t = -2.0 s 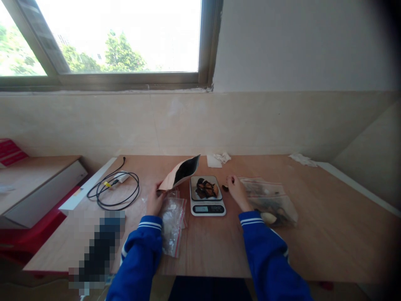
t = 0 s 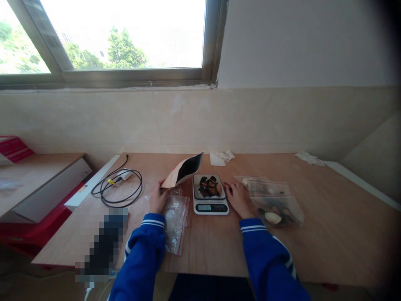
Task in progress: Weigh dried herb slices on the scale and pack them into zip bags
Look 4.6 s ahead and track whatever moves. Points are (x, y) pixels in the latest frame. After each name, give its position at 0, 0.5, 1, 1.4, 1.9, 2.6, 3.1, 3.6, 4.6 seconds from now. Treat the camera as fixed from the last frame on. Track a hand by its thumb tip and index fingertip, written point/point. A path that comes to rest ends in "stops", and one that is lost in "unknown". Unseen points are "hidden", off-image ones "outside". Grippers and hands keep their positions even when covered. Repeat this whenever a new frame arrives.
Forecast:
kraft paper pouch: (182, 171) (182, 171) (175, 164) stops
small dark herb slice: hidden hidden hidden (227, 188) (223, 179) hidden hidden hidden hidden
left hand: (168, 189)/(166, 180) (168, 189)/(166, 180) (167, 185)/(164, 178) (167, 185)/(165, 177) (167, 184)/(163, 177) (167, 184)/(164, 177) (165, 185)/(158, 177) (153, 191)/(152, 188) (181, 223)/(185, 222)
right hand: (227, 186)/(223, 184) (227, 186)/(228, 183) (228, 186)/(228, 186) (230, 184)/(230, 185) (227, 177)/(226, 179) (234, 181)/(229, 181) (229, 182)/(226, 183) (230, 182)/(226, 183) (235, 189)/(230, 190)

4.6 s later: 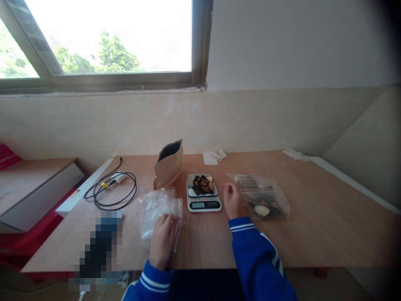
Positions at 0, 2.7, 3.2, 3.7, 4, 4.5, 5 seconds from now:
clear zip bag: (168, 219) (176, 193) (177, 192) (178, 192) (179, 190) hidden hidden
tan dried herb slice: hidden hidden (211, 182) (202, 208) (192, 238) (191, 238) (184, 186)
left hand: (176, 222)/(180, 221) (161, 192)/(162, 184) unknown
right hand: (226, 187)/(222, 188) (208, 182)/(208, 181) (215, 179)/(213, 180) (209, 170)/(206, 171) (187, 181)/(181, 175) (196, 246)/(188, 237) (193, 179)/(191, 174)

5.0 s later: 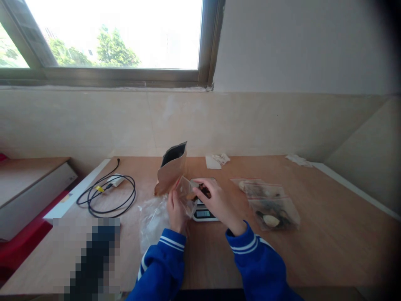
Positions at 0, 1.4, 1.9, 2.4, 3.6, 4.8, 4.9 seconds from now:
clear zip bag: hidden (184, 199) (186, 202) (189, 205) (191, 201) (207, 208) (209, 208)
bunch of dried herb slices: (204, 191) (199, 185) (192, 191) (189, 195) (190, 198) (211, 206) (214, 207)
right hand: (200, 186)/(197, 181) (197, 171)/(191, 173) (192, 179)/(187, 180) (189, 178)/(181, 185) (200, 179)/(195, 177) (229, 202)/(224, 200) (232, 203)/(225, 199)

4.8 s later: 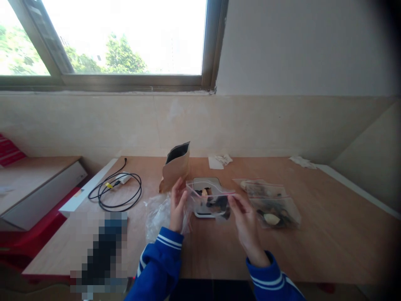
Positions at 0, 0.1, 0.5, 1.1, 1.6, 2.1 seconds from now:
clear zip bag: (209, 203) (211, 204) (212, 208) (217, 209) (217, 218) (220, 218)
bunch of dried herb slices: (213, 201) (215, 203) (213, 210) (218, 213) (218, 221) (220, 222)
left hand: (184, 192)/(184, 181) (187, 192)/(191, 183) (189, 192)/(193, 190) (193, 195)/(197, 197) (195, 205)/(199, 202) (199, 208)/(199, 206)
right hand: (229, 198)/(225, 196) (232, 199)/(226, 196) (236, 199)/(229, 197) (243, 199)/(235, 199) (243, 212)/(234, 214) (245, 211)/(240, 209)

